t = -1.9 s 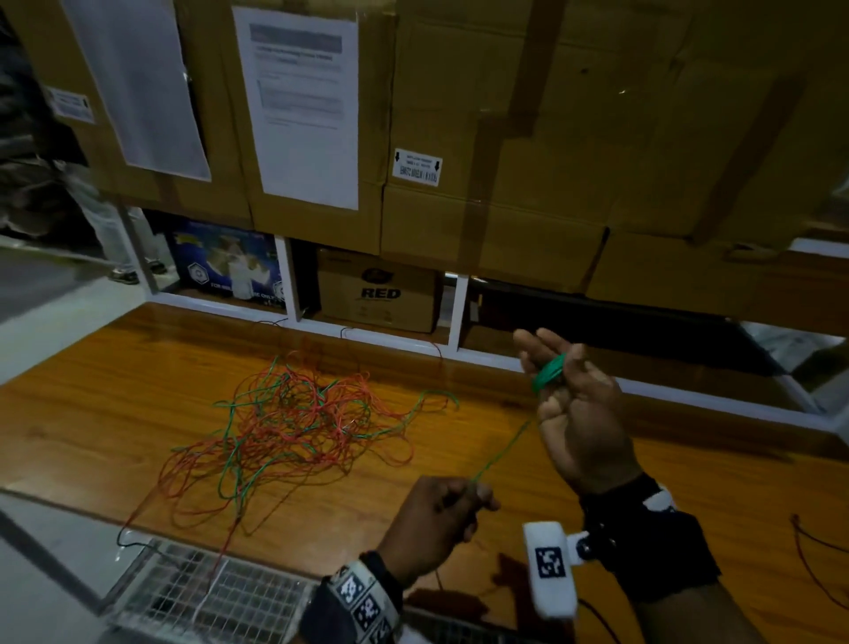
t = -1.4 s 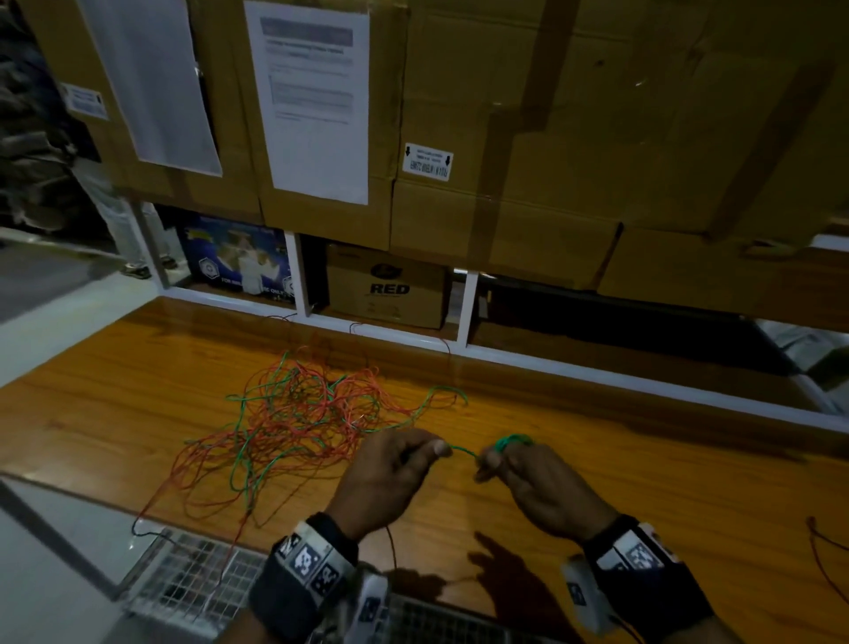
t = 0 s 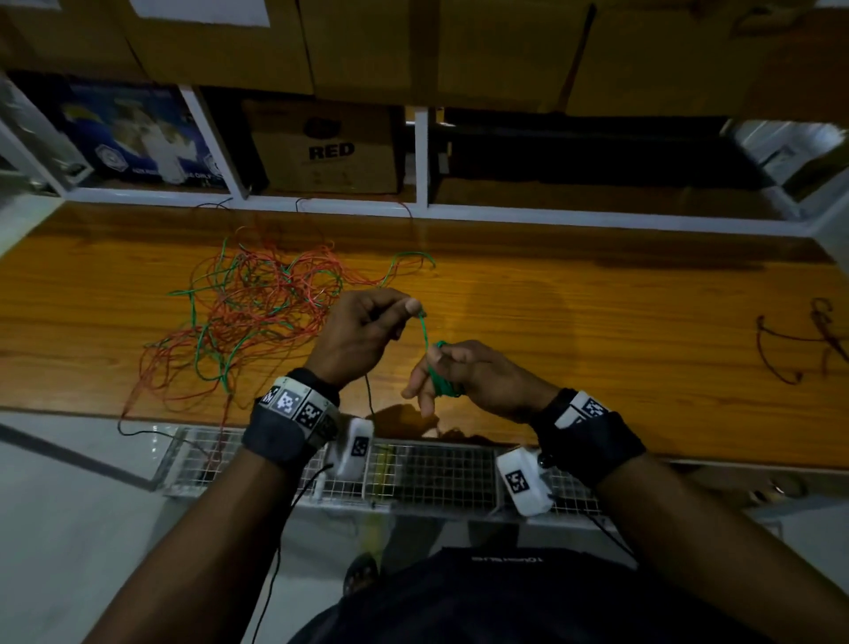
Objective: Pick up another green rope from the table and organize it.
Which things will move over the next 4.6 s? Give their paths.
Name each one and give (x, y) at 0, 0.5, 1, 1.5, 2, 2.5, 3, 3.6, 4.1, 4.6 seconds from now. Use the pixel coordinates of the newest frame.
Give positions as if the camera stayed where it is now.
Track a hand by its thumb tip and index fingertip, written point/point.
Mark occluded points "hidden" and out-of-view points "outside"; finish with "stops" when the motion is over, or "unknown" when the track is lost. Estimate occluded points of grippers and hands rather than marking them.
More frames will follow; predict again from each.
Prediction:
green rope coil: (442, 372) (460, 285) (440, 366) (445, 331) (486, 329) (431, 362) (506, 277) (409, 409) (476, 267) (427, 408)
left hand: (413, 299)/(419, 317) (453, 358)/(460, 382) (398, 325)/(406, 343) (424, 334)/(425, 359) (417, 346)/(420, 356) (417, 326)/(429, 327) (410, 355)/(422, 364) (389, 319)/(396, 328) (410, 349)/(424, 350) (405, 328)/(410, 331)
right hand: (425, 352)/(414, 392) (472, 250)/(438, 260) (426, 379)/(422, 418) (452, 295)/(411, 324) (465, 336)/(472, 366) (433, 327)/(399, 365) (487, 290)/(472, 302) (392, 383)/(372, 423) (473, 244)/(447, 255) (411, 387)/(397, 428)

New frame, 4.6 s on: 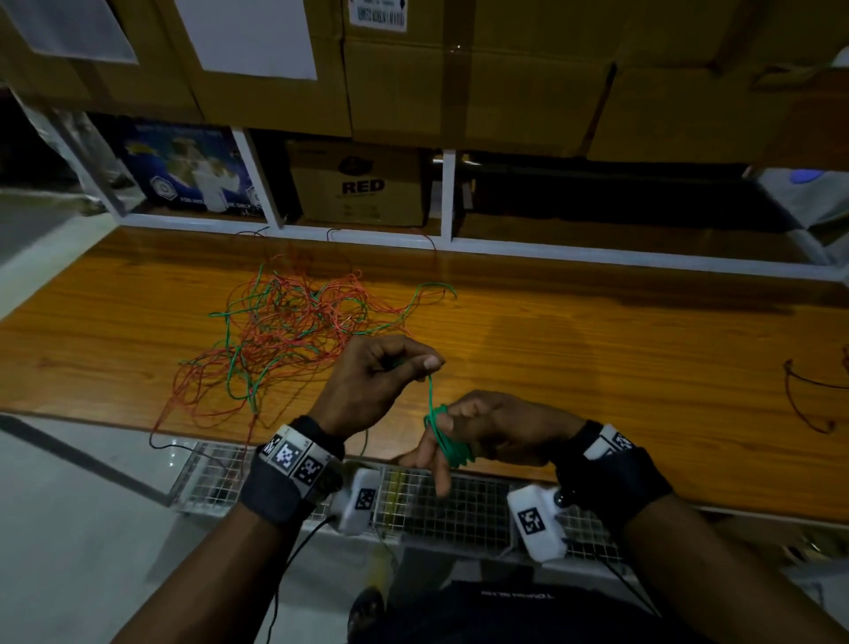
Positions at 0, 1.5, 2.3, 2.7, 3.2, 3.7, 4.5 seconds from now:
green rope coil: (448, 438) (508, 255) (451, 384) (496, 298) (473, 389) (467, 388) (472, 419)
left hand: (430, 359)/(433, 362) (461, 369)/(474, 377) (438, 328)/(448, 334) (466, 375)/(478, 375) (436, 369)/(437, 369) (453, 357)/(461, 370) (434, 371)/(433, 372)
right hand: (434, 417)/(418, 457) (536, 221)/(497, 231) (452, 353)/(416, 393) (510, 274)/(468, 282) (467, 372)/(447, 416) (479, 345)/(438, 381) (450, 403)/(451, 450)

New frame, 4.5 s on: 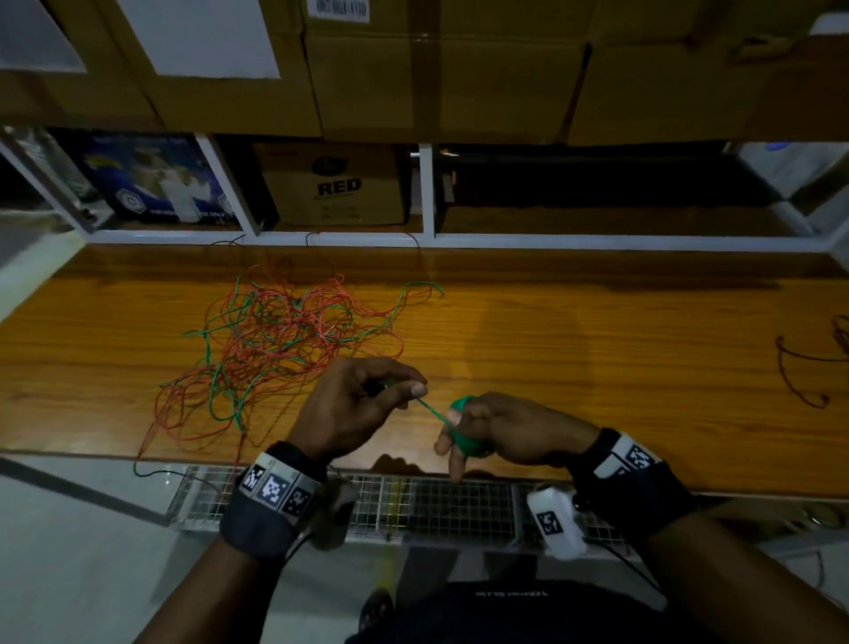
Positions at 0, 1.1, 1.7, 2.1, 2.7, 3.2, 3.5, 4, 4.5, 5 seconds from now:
green rope coil: (466, 428) (467, 380) (472, 413) (517, 307) (489, 369) (474, 401) (485, 375) (500, 339) (491, 401) (504, 331)
left hand: (422, 382)/(423, 382) (436, 385)/(436, 390) (449, 368)/(444, 368) (471, 379)/(486, 394) (460, 396)/(462, 404) (450, 355)/(458, 351) (456, 343)/(461, 357) (475, 374)/(479, 380) (467, 368)/(466, 368) (475, 396)/(485, 399)
right hand: (442, 413)/(446, 460) (451, 385)/(453, 422) (464, 379)/(444, 415) (553, 268)/(513, 265) (468, 383)/(481, 419) (470, 381)/(452, 421) (494, 331)/(460, 365) (476, 350)/(488, 387) (490, 379)/(469, 425) (485, 340)/(481, 376)

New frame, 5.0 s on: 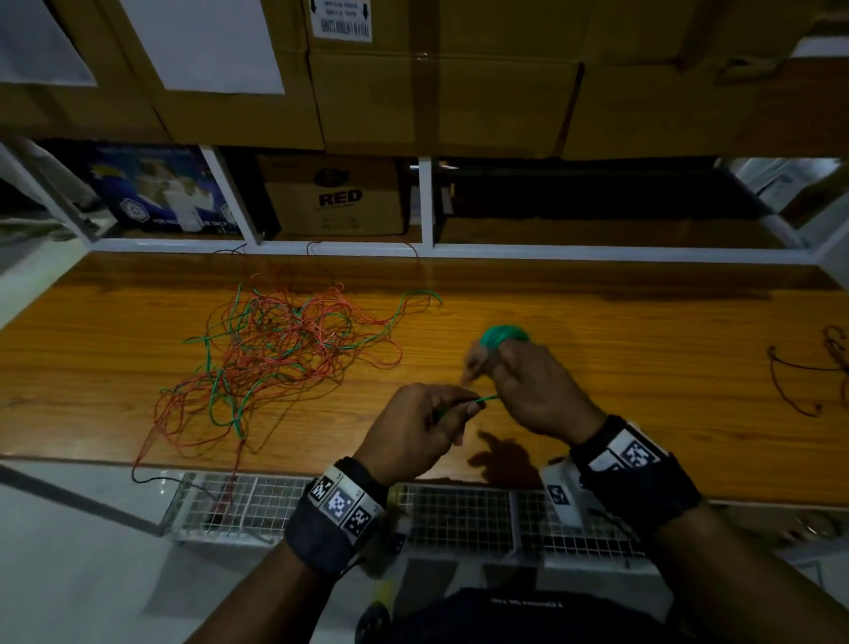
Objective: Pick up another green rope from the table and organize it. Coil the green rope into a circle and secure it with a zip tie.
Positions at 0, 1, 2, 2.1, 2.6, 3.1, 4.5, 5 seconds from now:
green rope coil: (501, 339) (506, 390) (524, 407) (534, 401) (616, 424) (697, 376) (540, 333) (557, 344)
black zip tie: (781, 393) (781, 393) (781, 393) (781, 393) (781, 393) (805, 362) (592, 348) (558, 340)
left hand: (473, 402)/(483, 405) (462, 342)/(498, 350) (517, 382)/(516, 365) (527, 379)/(529, 362) (612, 402)/(614, 396) (685, 360)/(686, 353) (529, 323)/(526, 317) (544, 333)/(540, 323)
right hand: (483, 347)/(479, 382) (518, 346)/(519, 383) (527, 391)/(531, 361) (544, 383)/(546, 358) (631, 403)/(631, 384) (787, 368)/(791, 373) (611, 364)/(610, 367) (570, 350)/(569, 356)

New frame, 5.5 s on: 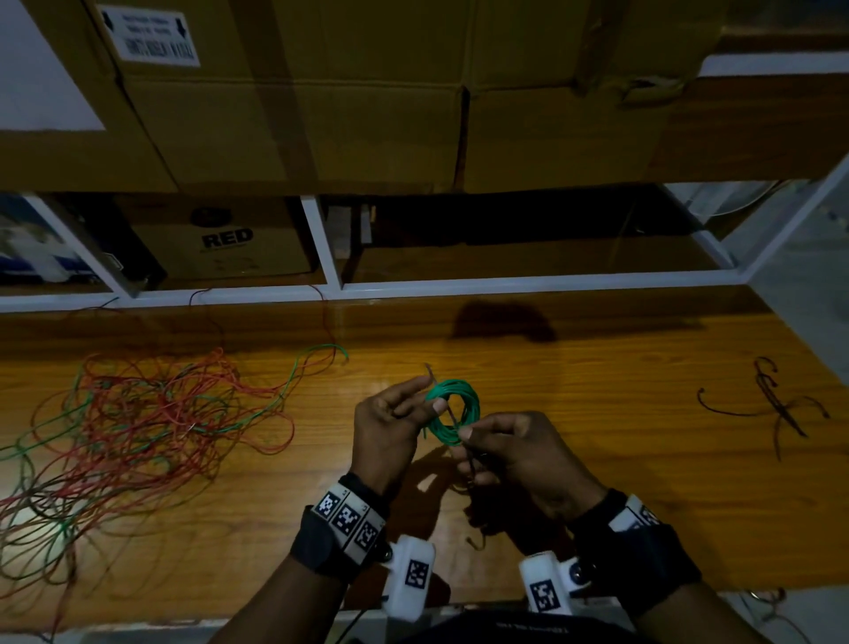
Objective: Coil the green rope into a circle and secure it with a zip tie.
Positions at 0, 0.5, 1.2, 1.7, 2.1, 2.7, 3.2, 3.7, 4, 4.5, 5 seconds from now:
green rope coil: (452, 410) (436, 394) (448, 408) (452, 412) (453, 419) (456, 423) (456, 427) (457, 436) (465, 437) (479, 459) (457, 462)
black zip tie: (459, 436) (452, 432) (454, 363) (457, 366) (463, 379) (467, 377) (469, 382) (462, 395) (469, 400) (501, 391) (488, 412)
left hand: (440, 406)/(427, 378) (425, 391)/(412, 374) (443, 404)/(436, 374) (448, 408)/(444, 378) (446, 407)/(443, 380) (450, 411)/(447, 384) (450, 413)/(448, 385) (457, 419)/(454, 379) (461, 424)/(461, 385) (474, 443)/(479, 407) (462, 436)/(461, 412)
right hand: (463, 431)/(461, 435) (462, 469)/(463, 433) (470, 377)/(469, 363) (472, 376)/(470, 366) (475, 387)/(471, 374) (479, 387)/(476, 375) (480, 388)/(480, 375) (468, 401)/(466, 398) (474, 382)/(473, 385) (529, 314)/(521, 324) (504, 414)/(486, 383)

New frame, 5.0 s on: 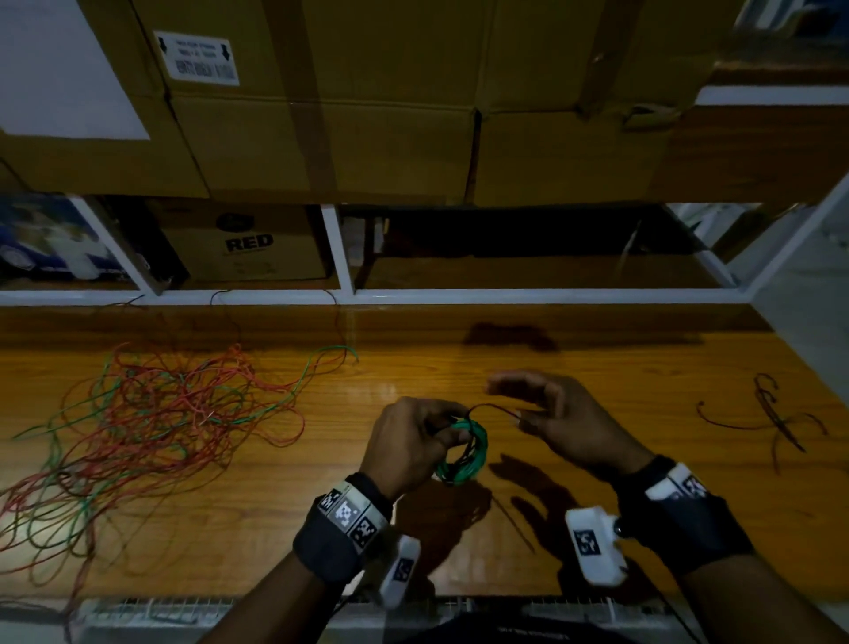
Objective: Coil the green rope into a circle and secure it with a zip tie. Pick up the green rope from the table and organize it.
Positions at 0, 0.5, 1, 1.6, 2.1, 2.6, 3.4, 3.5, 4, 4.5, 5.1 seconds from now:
green rope coil: (462, 451) (495, 437) (527, 426) (758, 465) outside outside hidden hidden hidden hidden hidden
black zip tie: (492, 406) (518, 367) (513, 364) (739, 390) outside hidden hidden hidden hidden hidden hidden
loose green rope: (56, 451) (56, 451) (56, 451) (56, 451) (56, 451) (56, 451) (56, 451) (56, 451) (56, 451) (56, 451) outside
left hand: (467, 430)/(466, 408) (491, 419)/(496, 391) (512, 406)/(508, 390) (707, 437)/(695, 421) (716, 471)/(711, 461) (602, 458)/(601, 453) (51, 556)/(60, 547) outside/(4, 567) outside outside (37, 509)/(41, 473)
right hand: (507, 409)/(491, 379) (510, 362)/(507, 378) (554, 399)/(551, 376) (775, 476)/(774, 475) outside (712, 459)/(727, 505) (162, 515)/(190, 533) (143, 530)/(171, 546) (54, 575)/(79, 542) (74, 542)/(80, 521) (120, 483)/(120, 461)

